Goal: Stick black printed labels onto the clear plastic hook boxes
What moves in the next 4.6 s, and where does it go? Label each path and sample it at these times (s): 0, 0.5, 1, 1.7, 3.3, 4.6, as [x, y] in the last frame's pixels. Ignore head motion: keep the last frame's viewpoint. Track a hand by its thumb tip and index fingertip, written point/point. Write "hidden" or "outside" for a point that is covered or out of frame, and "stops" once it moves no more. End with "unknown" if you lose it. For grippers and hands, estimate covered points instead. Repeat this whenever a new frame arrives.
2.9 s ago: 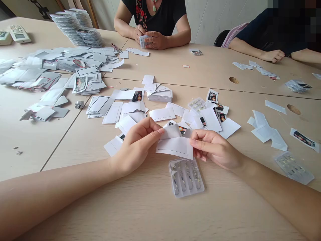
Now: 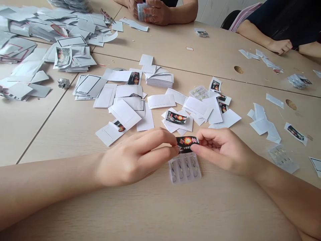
clear plastic box of silver hooks: [185, 167] [185, 167] [187, 163] [189, 182] stops
black printed label: [187, 144] [190, 148] [202, 147] [196, 180] [186, 180] [186, 175]
left hand: [163, 154]/[175, 155] [170, 158]/[179, 159] [175, 177]/[172, 182] [184, 201]/[172, 203] [169, 182]/[166, 193] [171, 170]/[164, 183]
right hand: [192, 146]/[197, 151] [197, 142]/[213, 156] [205, 153]/[203, 164] [209, 186]/[215, 198] [202, 180]/[212, 197] [196, 173]/[207, 194]

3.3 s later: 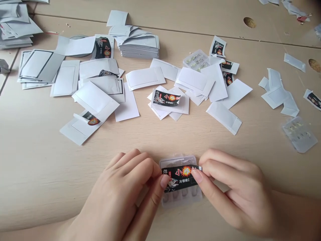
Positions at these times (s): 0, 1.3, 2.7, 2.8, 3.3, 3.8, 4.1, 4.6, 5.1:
black printed label: [181, 177] [174, 149] [173, 147] [173, 147] [173, 147] [173, 147] [174, 149] [176, 155] [185, 181]
left hand: [159, 182]/[155, 197] [162, 166]/[154, 183] [166, 170]/[154, 183] [166, 170]/[154, 184] [165, 169]/[155, 183] [168, 171]/[155, 183] [166, 171]/[155, 185] [165, 171]/[156, 184] [164, 174]/[150, 186]
right hand: [201, 175]/[213, 194] [194, 164]/[207, 187] [196, 166]/[207, 185] [196, 165]/[209, 185] [197, 165]/[211, 185] [196, 165]/[215, 184] [195, 166]/[212, 187] [194, 166]/[189, 156] [201, 169]/[202, 169]

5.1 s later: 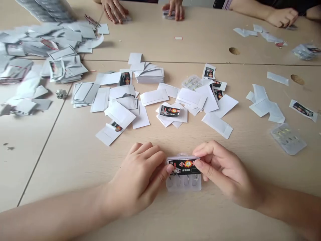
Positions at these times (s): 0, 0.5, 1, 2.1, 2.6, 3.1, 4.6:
clear plastic box of silver hooks: [184, 174] [179, 184] [183, 180] [186, 83] [168, 23] stops
black printed label: [184, 166] [181, 168] [186, 163] [190, 74] [170, 23] stops
clear plastic box of gold hooks: [287, 139] [287, 139] [287, 139] [287, 139] [287, 139] [278, 136] [177, 141]
left hand: [169, 166]/[159, 176] [177, 159]/[161, 176] [178, 168]/[159, 176] [149, 170]/[162, 163] [146, 182]/[163, 180] [147, 181]/[163, 179] [157, 183]/[173, 181]
right hand: [197, 163]/[198, 163] [199, 157]/[199, 163] [185, 173]/[178, 161] [191, 83]/[196, 88] [254, 107]/[252, 92] [273, 136]/[278, 130] [200, 163]/[196, 156]

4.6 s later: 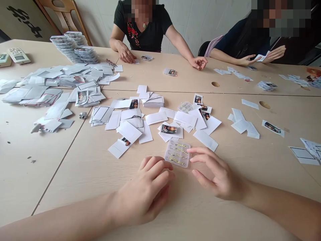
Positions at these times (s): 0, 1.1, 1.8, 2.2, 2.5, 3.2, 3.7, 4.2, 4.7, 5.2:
clear plastic box of gold hooks: [178, 153] [183, 174] [180, 174] stops
black printed label: [198, 100] [198, 100] [198, 100] [198, 100] [198, 100] [198, 100] [198, 100] [198, 99] [199, 100] [201, 93]
white label backing paper: [198, 102] [198, 102] [198, 102] [198, 102] [198, 102] [198, 102] [198, 102] [197, 101] [197, 101] [202, 95]
left hand: [162, 189]/[175, 186] [170, 204]/[185, 197] [170, 201]/[181, 197] [168, 201]/[181, 196] [169, 202]/[181, 196] [168, 201]/[182, 195] [169, 202]/[182, 197] [169, 203]/[183, 196] stops
right hand: [197, 171]/[193, 164] [195, 158]/[188, 146] [207, 134]/[200, 130] [214, 123]/[210, 118] [210, 126]/[209, 123] [213, 98]/[206, 97] [199, 96]/[207, 107] [199, 99]/[197, 98] [198, 104]/[196, 103] [204, 95]/[202, 98]

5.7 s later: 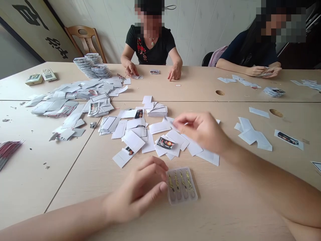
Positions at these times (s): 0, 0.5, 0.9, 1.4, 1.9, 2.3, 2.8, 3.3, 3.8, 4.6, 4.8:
black printed label: [171, 123] [154, 145] [152, 146] [152, 146] [156, 152] [158, 150] [159, 150] [160, 150] [160, 148] [165, 149] [166, 152]
white label backing paper: [172, 125] [152, 151] [152, 156] [152, 157] [152, 159] [153, 159] [154, 161] [154, 165] [153, 164] [154, 172] [156, 177]
left hand: [163, 186]/[167, 185] [160, 160]/[163, 166] [157, 159]/[157, 171] [156, 160]/[156, 171] [157, 161]/[156, 172] [157, 162]/[158, 172] [158, 166]/[158, 176] [156, 171]/[158, 182] [156, 172]/[156, 183] [156, 184]/[159, 192] [157, 193]/[163, 197]
right hand: [175, 125]/[174, 128] [163, 159]/[158, 160] [163, 155]/[162, 158] [163, 152]/[162, 155] [163, 150]/[162, 153] [164, 147]/[165, 153] [166, 144]/[169, 149] [169, 143]/[171, 150] [169, 139]/[170, 147] [173, 137]/[174, 144] [174, 138]/[176, 147]

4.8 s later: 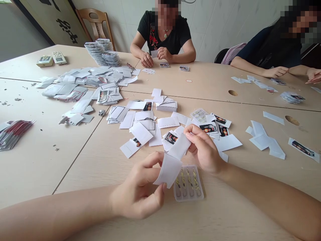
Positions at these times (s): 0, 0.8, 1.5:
left hand: [166, 186]/[173, 191] [166, 190]/[171, 194] [163, 195]/[163, 196]

